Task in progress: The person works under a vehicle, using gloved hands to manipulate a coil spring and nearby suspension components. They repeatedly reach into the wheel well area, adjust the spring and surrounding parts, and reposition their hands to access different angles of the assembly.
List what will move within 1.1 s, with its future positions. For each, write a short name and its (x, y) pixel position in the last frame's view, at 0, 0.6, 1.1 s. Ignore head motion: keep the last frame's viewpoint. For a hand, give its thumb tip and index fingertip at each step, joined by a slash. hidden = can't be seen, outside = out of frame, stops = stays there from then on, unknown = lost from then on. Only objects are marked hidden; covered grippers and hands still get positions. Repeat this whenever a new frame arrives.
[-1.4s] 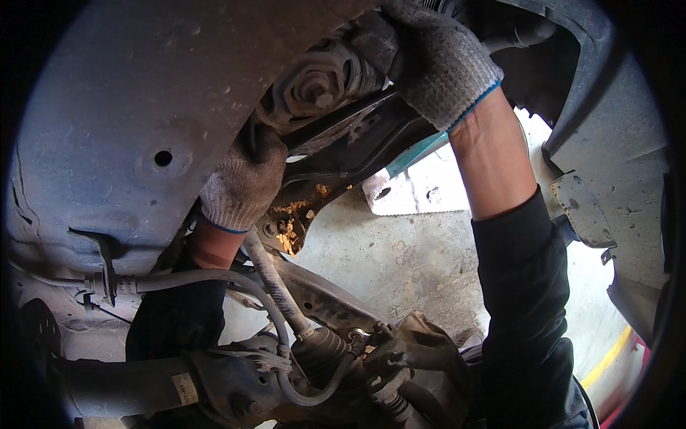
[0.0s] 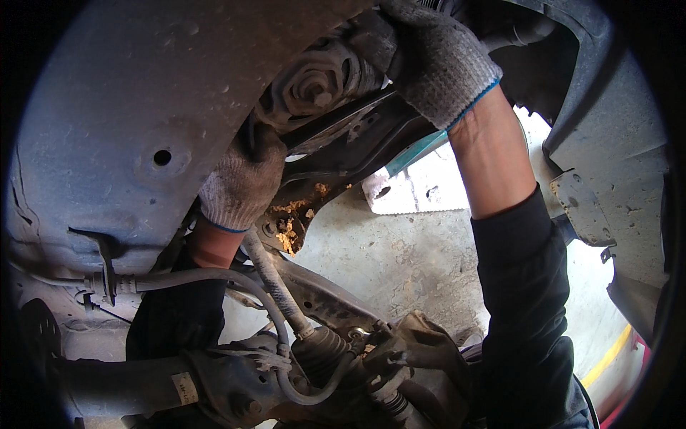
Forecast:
left hand: (273, 134)/(245, 89) (271, 134)/(246, 89) (280, 132)/(272, 92)
right hand: (394, 5)/(375, 4) (392, 7)/(372, 5) (391, 48)/(378, 26)

